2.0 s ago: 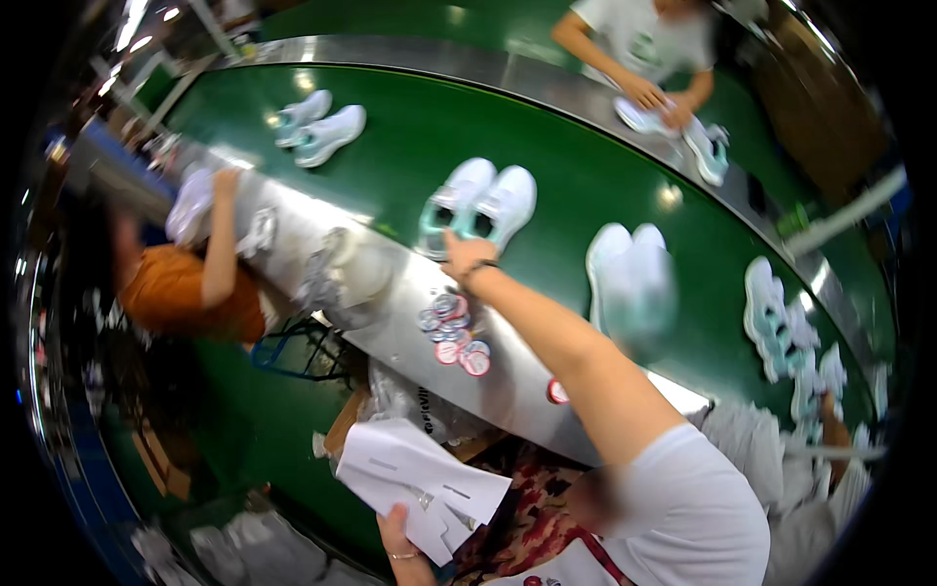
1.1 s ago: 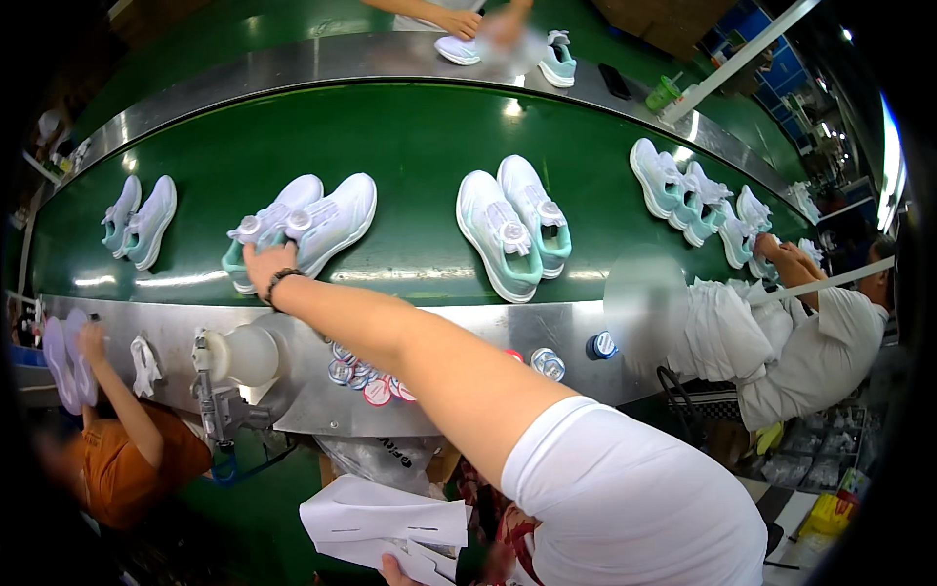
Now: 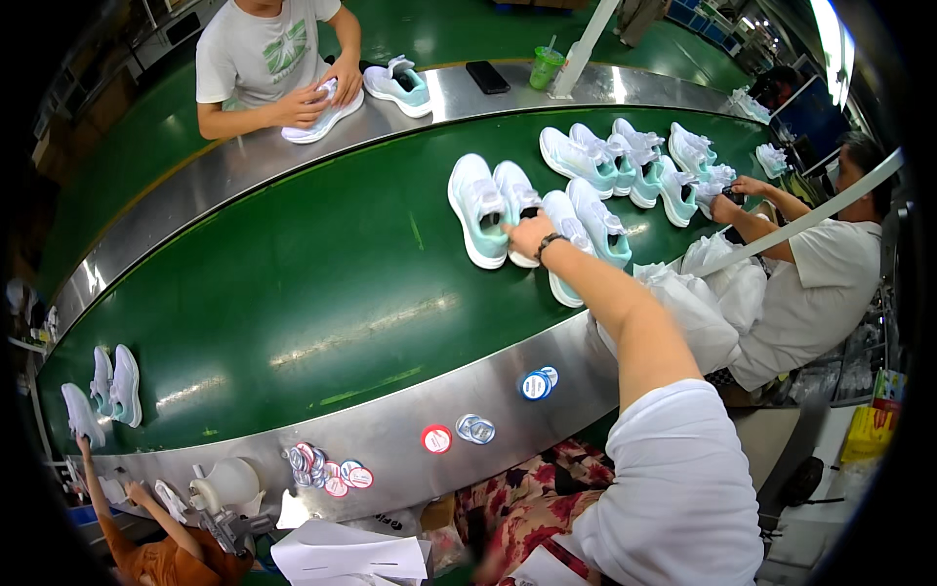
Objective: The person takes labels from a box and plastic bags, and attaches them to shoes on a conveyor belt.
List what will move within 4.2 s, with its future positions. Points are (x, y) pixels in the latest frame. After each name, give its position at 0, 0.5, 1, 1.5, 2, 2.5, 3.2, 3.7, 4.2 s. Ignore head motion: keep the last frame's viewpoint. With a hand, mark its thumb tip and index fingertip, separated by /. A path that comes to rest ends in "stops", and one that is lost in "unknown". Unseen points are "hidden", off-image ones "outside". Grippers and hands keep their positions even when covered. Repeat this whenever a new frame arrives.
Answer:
white and mint sneaker: (477, 209) (446, 220) stops
white and mint sneaker: (518, 209) (488, 230) stops
white cardboard box: (348, 560) (361, 557) (354, 579) outside outside outside outside outside outside
small clear bag of white tag fasteners: hidden hidden hidden hidden hidden hidden (391, 584) outside outside
left hand: (350, 552)/(348, 535) (370, 568)/(351, 549) (374, 571)/(349, 552) (391, 584)/(372, 563) (370, 578)/(377, 562) outside/(371, 573) outside outside outside
right hand: (512, 243)/(507, 232) (399, 487)/(361, 477) (386, 544)/(366, 549) (412, 573)/(402, 577) outside outside (417, 581)/outside (334, 584)/outside (310, 565)/(329, 567)

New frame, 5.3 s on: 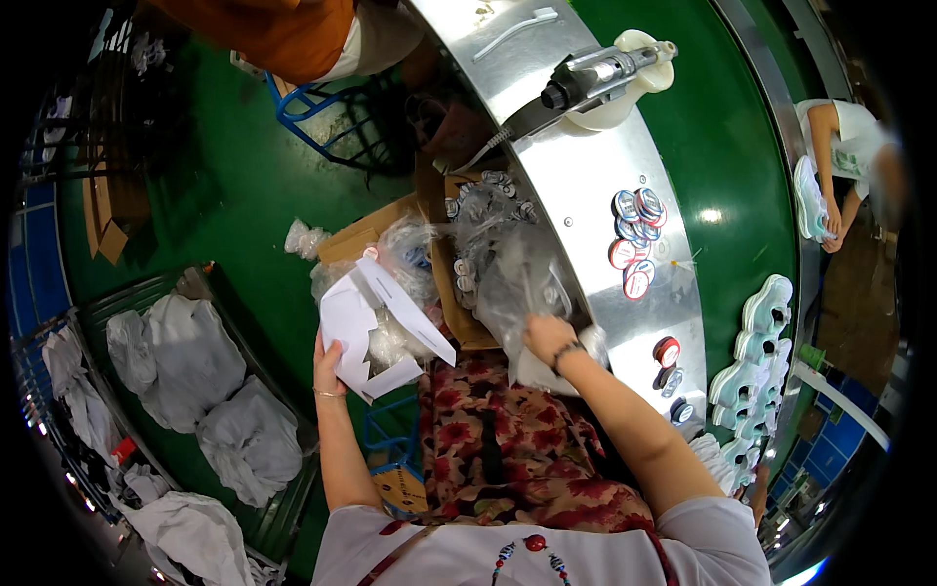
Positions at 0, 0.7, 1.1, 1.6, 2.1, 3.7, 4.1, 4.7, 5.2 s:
white and mint sneaker: (767, 305) (767, 305) (767, 305) (767, 305) (767, 305) (771, 288) (754, 277) (751, 297) (764, 276)
white and mint sneaker: (763, 335) (763, 335) (763, 335) (763, 335) (763, 335) (769, 328) (754, 319) (753, 333) (766, 314)
white and mint sneaker: (736, 381) (736, 381) (736, 381) (736, 381) (736, 381) (736, 381) (736, 381) (754, 337) (734, 357)
white and mint sneaker: (753, 396) (753, 396) (753, 396) (753, 396) (753, 396) (753, 396) (744, 390) (765, 351) (744, 379)
white and mint sneaker: (776, 375) (776, 375) (776, 375) (776, 375) (776, 375) (776, 375) (776, 375) (776, 375) (766, 353)
white and mint sneaker: (781, 422) (781, 422) (781, 422) (781, 422) (781, 422) (781, 422) (781, 422) (781, 422) (780, 396)
white cardboard box: (379, 328) (519, 232) (519, 228) (513, 216) hidden hidden hidden hidden hidden
small clear bag of white tag fasteners: (564, 359) (559, 443) (547, 436) (537, 377) (633, 396) (695, 333) stops
large translucent plastic bag with black lettering: (515, 281) (551, 334) (539, 326) (497, 293) (547, 311) stops
left hand: (340, 342)/(331, 319) (519, 226)/(495, 209) (519, 231)/(496, 204) (451, 212)/(455, 212) (512, 332)/(510, 307) (732, 339)/(756, 330) (712, 337)/(723, 315) (710, 370)/(717, 349) (722, 343)/(730, 322)
right hand: (528, 331)/(534, 330) (547, 424)/(547, 415) (531, 422)/(531, 410) (530, 332)/(528, 319) (669, 355)/(663, 346) (721, 395)/(719, 391) (726, 410)/(725, 409) (754, 369)/(753, 367) (756, 376)/(749, 376)

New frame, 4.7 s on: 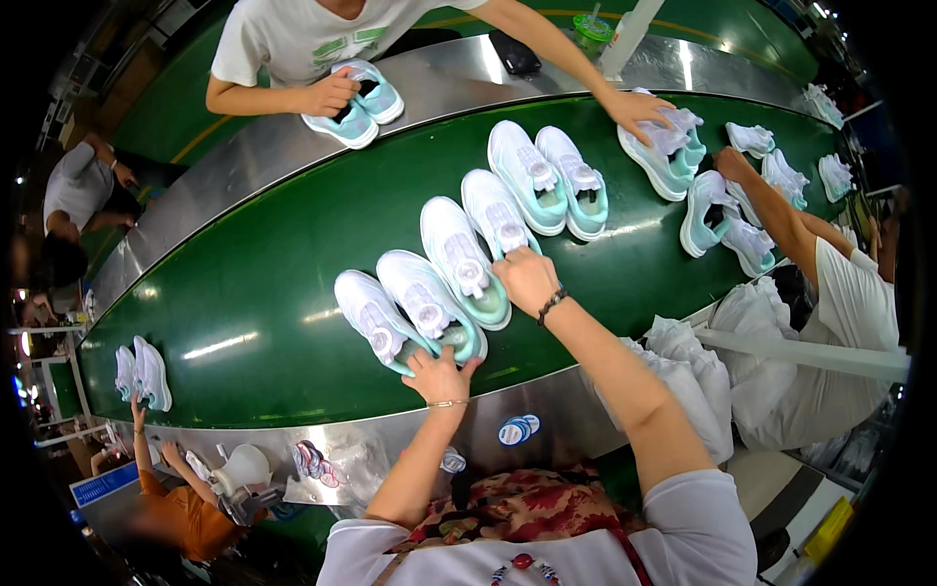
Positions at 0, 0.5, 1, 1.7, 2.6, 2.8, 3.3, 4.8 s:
white and mint sneaker: (378, 319) (355, 290) (395, 305) (385, 316) (379, 316) (378, 315) (366, 324) (366, 324)
white and mint sneaker: (430, 305) (406, 281) (447, 305) (425, 318) stops
white and mint sneaker: (463, 261) (492, 275) stops
white and mint sneaker: (499, 220) (529, 250) stops
white and mint sneaker: (527, 176) (525, 183) (594, 254) (580, 249) stops
white and mint sneaker: (572, 182) (579, 197) (627, 279) (614, 277) stops
left hand: (476, 364)/(449, 354) (445, 341)/(421, 328) (453, 374)/(451, 347) (395, 355)/(388, 353) (390, 355)/(379, 353) (385, 355)/(378, 354) (355, 356)/(352, 361) (341, 355)/(338, 344)
right hand: (505, 273)/(504, 271) (555, 210)/(559, 213) (623, 273)/(622, 272) (405, 324)/(407, 322) (393, 329)/(393, 330) (392, 336)/(391, 337) (386, 363)/(394, 348) (335, 347)/(340, 346)

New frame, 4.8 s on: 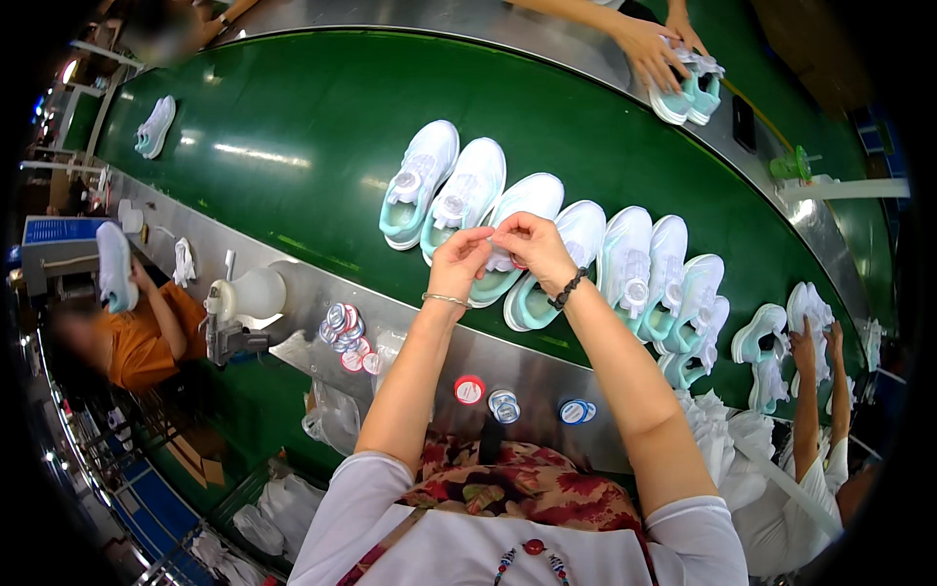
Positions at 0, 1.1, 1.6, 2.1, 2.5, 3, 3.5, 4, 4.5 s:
bunch of round red and blue tags: (348, 335) (348, 335) (351, 336) (348, 344) (331, 320) (335, 335) (317, 319) stops
left hand: (491, 245)/(491, 232) (447, 295)/(433, 272) (335, 335)/(340, 326) (320, 334)/(322, 330) (318, 319)/(321, 320) (302, 314)/(311, 321) (332, 232)/(326, 221) (390, 189)/(379, 185) (383, 187)/(378, 180)
right hand: (497, 235)/(499, 236) (515, 231)/(516, 233) (373, 318)/(360, 308) (349, 330)/(353, 327) (341, 341)/(344, 338) (403, 303)/(403, 301) (435, 157)/(434, 153) (429, 148)/(430, 149) (415, 160)/(416, 164)

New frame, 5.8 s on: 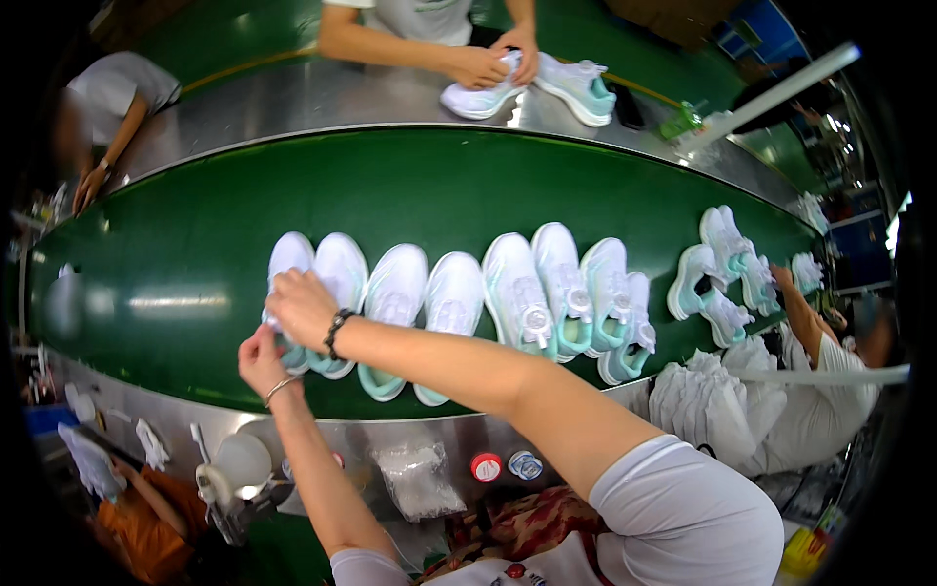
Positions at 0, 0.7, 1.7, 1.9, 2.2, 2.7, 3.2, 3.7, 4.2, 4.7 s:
left hand: (264, 325)/(264, 328) (262, 327)/(250, 309) (281, 333)/(268, 313) (278, 333)/(267, 315) (264, 318)/(259, 314) (561, 311)/(550, 294) (634, 368)/(628, 355) unknown
right hand: (281, 315)/(278, 311) (268, 321)/(269, 319) (271, 336)/(280, 324) (274, 336)/(278, 330) (348, 275)/(345, 258) unknown

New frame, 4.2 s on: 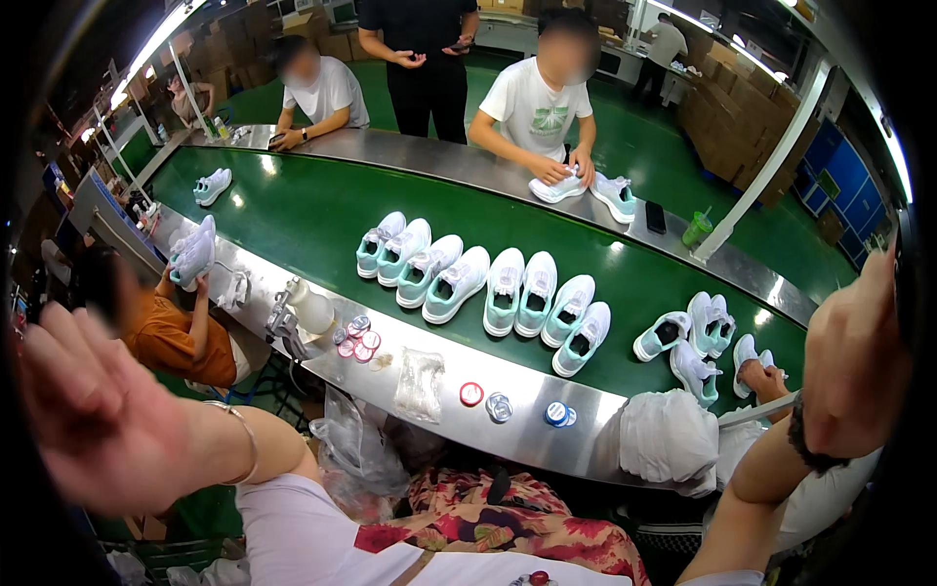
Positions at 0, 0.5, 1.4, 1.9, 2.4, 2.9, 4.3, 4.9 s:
right hand: (890, 341)/(871, 242) (670, 426)/(660, 426) (593, 345)/(573, 351) (490, 388)/(481, 402) (416, 446)/(415, 460) (544, 484)/(551, 479) (603, 537)/(599, 533) (527, 542)/(527, 535)

